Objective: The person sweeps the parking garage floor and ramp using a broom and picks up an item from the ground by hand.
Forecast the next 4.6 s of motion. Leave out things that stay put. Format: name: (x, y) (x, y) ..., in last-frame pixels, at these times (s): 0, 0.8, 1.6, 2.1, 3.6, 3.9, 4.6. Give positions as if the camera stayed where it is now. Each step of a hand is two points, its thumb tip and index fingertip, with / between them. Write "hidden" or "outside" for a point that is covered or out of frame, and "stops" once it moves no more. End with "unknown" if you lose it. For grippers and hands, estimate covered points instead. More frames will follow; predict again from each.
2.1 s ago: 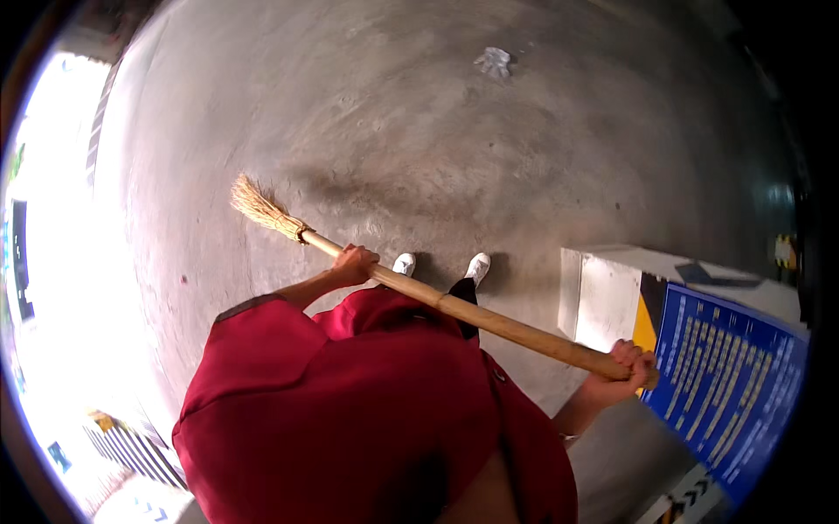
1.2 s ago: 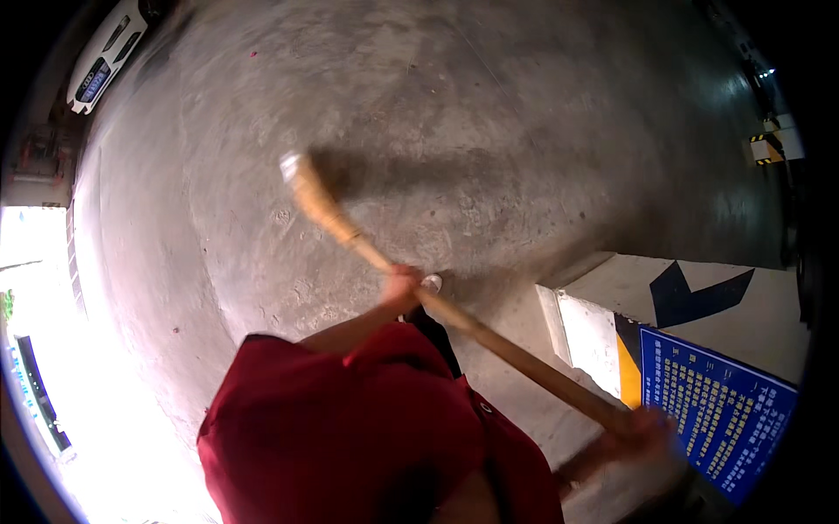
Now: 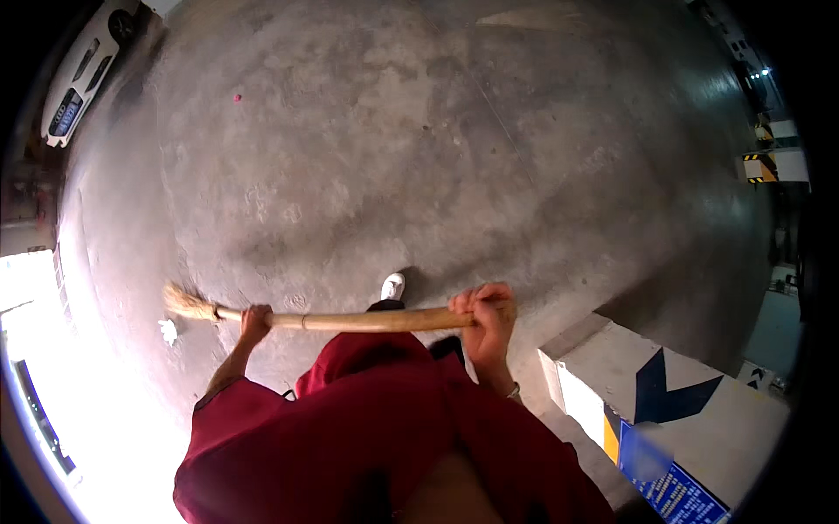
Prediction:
straw broom with bamboo handle: (308, 321) (510, 103) outside outside (211, 2) outside (128, 58)
left hand: (271, 319)/(273, 314) (498, 128)/(499, 122) (484, 26)/(487, 20) (447, 11)/(449, 7) (223, 26)/(222, 27) outside (137, 87)/(136, 84)
right hand: (478, 307)/(481, 304) (730, 202)/(723, 203) unknown

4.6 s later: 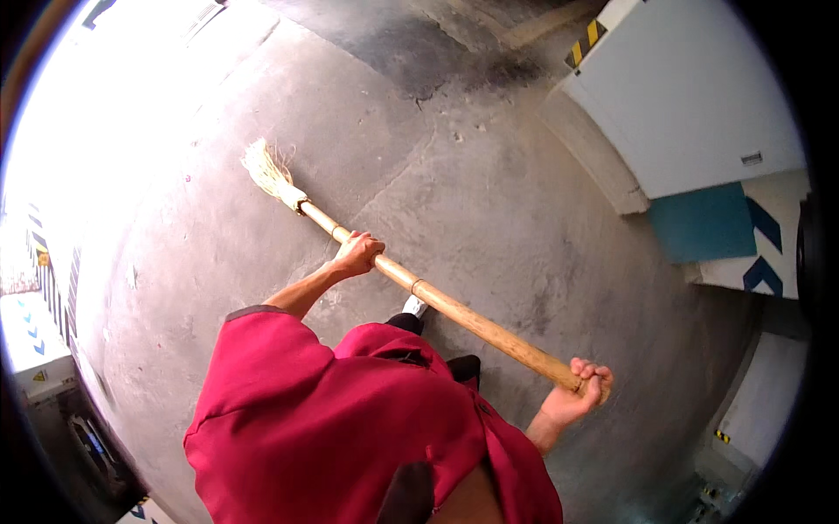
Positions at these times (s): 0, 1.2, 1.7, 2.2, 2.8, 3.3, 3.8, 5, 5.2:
straw broom with bamboo handle: (400, 275) (452, 42) (502, 41) (473, 26) (510, 54) (569, 43) outside (486, 107) (406, 68)
left hand: (371, 261)/(376, 256) (441, 72)/(444, 66) (502, 76)/(509, 74) (467, 33)/(475, 25) (497, 65)/(505, 64) (563, 69)/(571, 67) (544, 9)/(549, 6) (468, 146)/(473, 146) (369, 97)/(372, 97)
right hand: (598, 374)/(600, 367) (664, 75)/(657, 85) (648, 24)/(652, 36) unknown

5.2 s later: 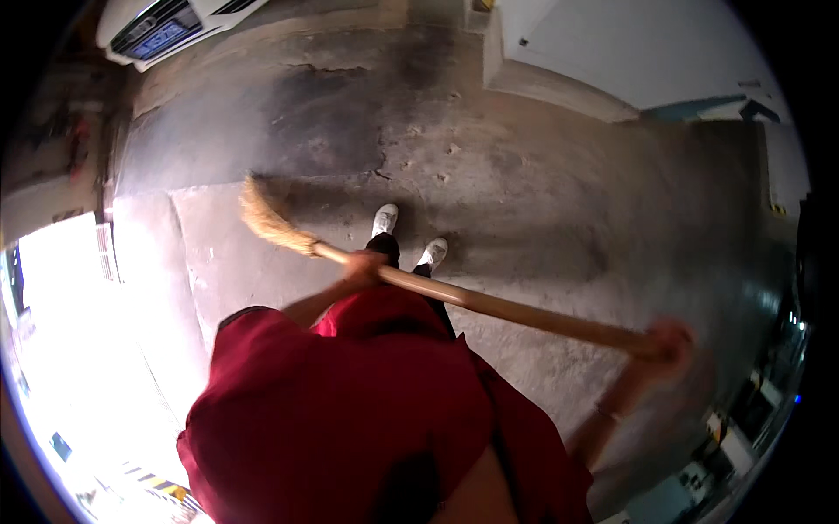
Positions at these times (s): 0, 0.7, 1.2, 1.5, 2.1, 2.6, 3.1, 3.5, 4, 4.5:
straw broom with bamboo handle: (426, 287) (323, 131) (163, 249) (123, 140) (116, 172) (87, 154) (68, 194) (75, 206) (61, 210) (68, 280)
left hand: (378, 271)/(379, 267) (345, 124)/(343, 116) (190, 263)/(188, 259) (159, 132)/(153, 130) (141, 194)/(139, 191) (111, 155)/(107, 153) (86, 199)/(84, 199) (96, 220)/(95, 219) (78, 206)/(76, 207) (85, 278)/(83, 281)
right hand: (667, 330)/(667, 325) (703, 282)/(704, 284) (154, 116)/(155, 109) unknown

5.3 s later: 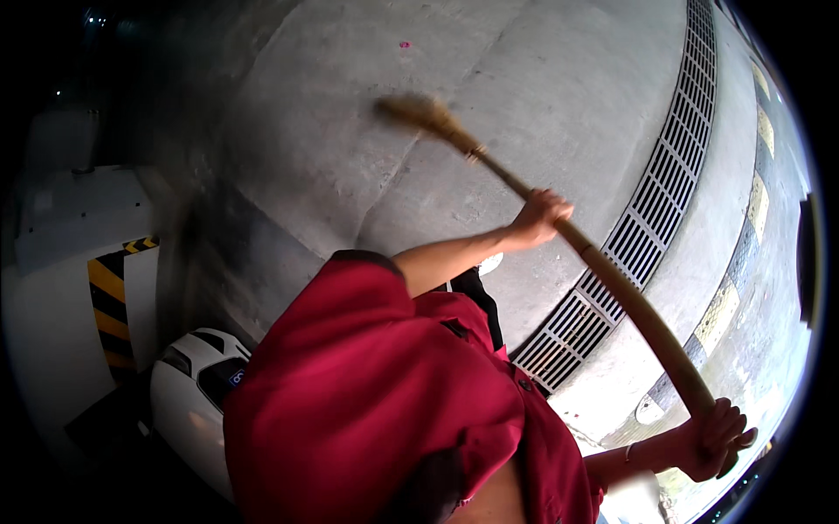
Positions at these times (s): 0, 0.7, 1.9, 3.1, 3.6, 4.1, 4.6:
straw broom with bamboo handle: (572, 236) (442, 119) outside (586, 19) (590, 50) (603, 43) (600, 42)
left hand: (555, 221)/(553, 219) (413, 139)/(407, 138) outside outside stops
right hand: (721, 446)/(746, 422) (615, 91)/(615, 81) outside (663, 6)/(669, 15) (683, 12)/(674, 20) outside/(672, 1) outside

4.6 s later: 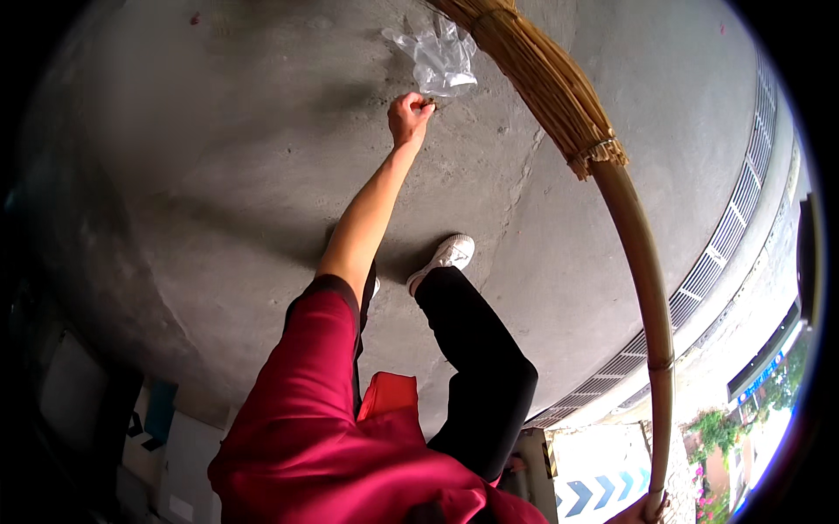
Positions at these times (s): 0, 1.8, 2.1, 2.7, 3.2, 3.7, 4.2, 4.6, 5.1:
straw broom with bamboo handle: (623, 210) outside outside outside (145, 489) outside outside hidden hidden
small dark brown scrap: (429, 103) hidden (403, 288) stops
left hand: (431, 107)/(421, 104) outside (275, 444)/(264, 442) (223, 512)/(215, 515) (158, 416)/(152, 415) (162, 491)/(151, 488) (139, 443)/(130, 448) unknown

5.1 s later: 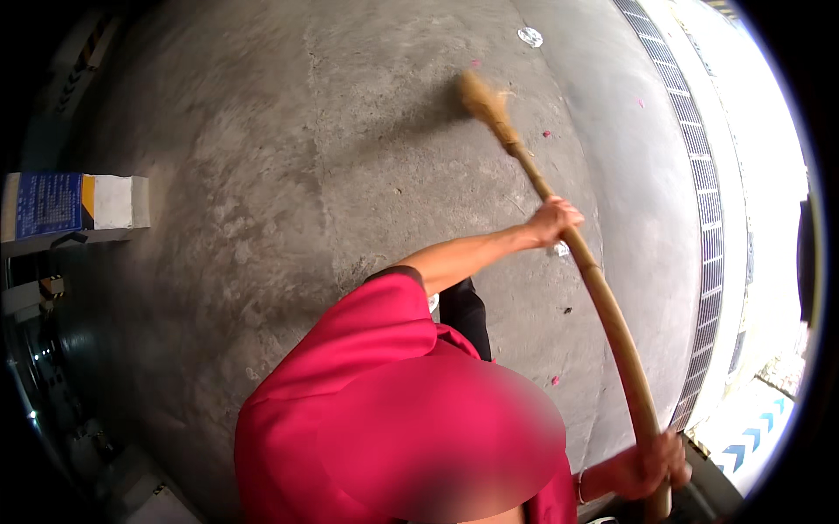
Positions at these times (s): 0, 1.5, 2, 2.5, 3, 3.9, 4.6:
straw broom with bamboo handle: (583, 259) (438, 16) (537, 20) outside outside (487, 23) outside
left hand: (568, 232)/(567, 229) (418, 43)/(416, 38) (538, 59)/(539, 54) outside (546, 4)/(551, 2) (500, 29)/(504, 26) outside
right hand: (665, 462)/(672, 448) (580, 25)/(596, 24) outside outside/(665, 9) outside unknown

